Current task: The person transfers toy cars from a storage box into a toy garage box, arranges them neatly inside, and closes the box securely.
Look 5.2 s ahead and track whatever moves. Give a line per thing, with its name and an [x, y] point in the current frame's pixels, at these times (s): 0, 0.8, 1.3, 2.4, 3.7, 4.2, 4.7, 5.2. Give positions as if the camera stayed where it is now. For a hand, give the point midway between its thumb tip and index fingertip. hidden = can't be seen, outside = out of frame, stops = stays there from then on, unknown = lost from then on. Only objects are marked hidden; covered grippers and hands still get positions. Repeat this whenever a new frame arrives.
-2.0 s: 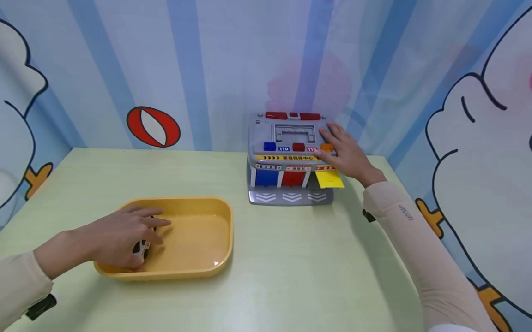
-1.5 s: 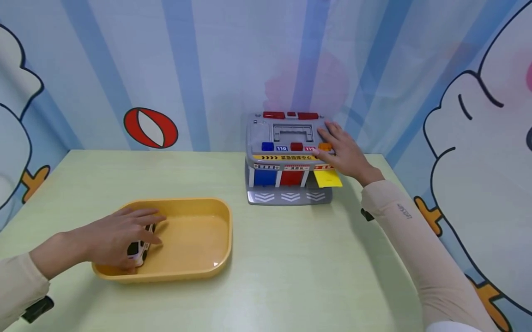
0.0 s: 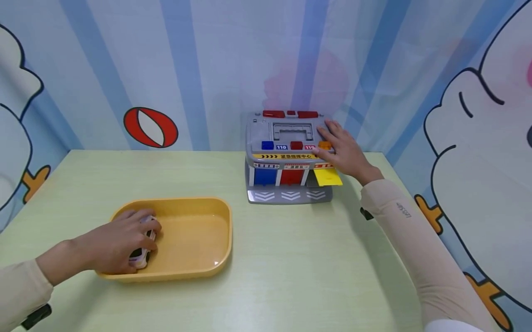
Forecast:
white toy car: [143, 245] [153, 225] [196, 215] [267, 211] [299, 215] [311, 216] [318, 215] [321, 207]
left hand: [159, 255] [168, 240] [206, 229] [268, 227] [298, 227] [307, 227] [313, 221] [319, 212]

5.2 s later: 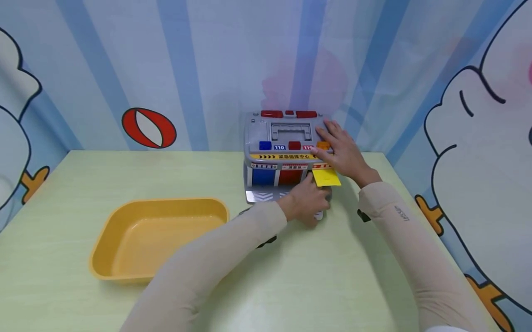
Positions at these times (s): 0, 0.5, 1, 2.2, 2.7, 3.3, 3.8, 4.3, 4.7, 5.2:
white toy car: [320, 207] [322, 203] hidden [314, 181] [315, 183] [315, 182] [313, 180] stops
left hand: [318, 212] [320, 207] [321, 205] [312, 202] [314, 206] [310, 205] [309, 205] [310, 203] [320, 210] [330, 215]

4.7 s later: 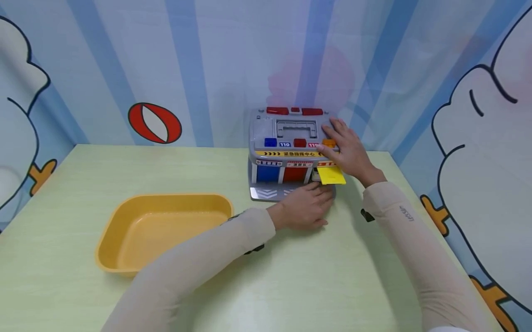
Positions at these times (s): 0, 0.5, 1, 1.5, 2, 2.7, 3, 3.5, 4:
left hand: [324, 208] [335, 214] [329, 210] [323, 214] unknown

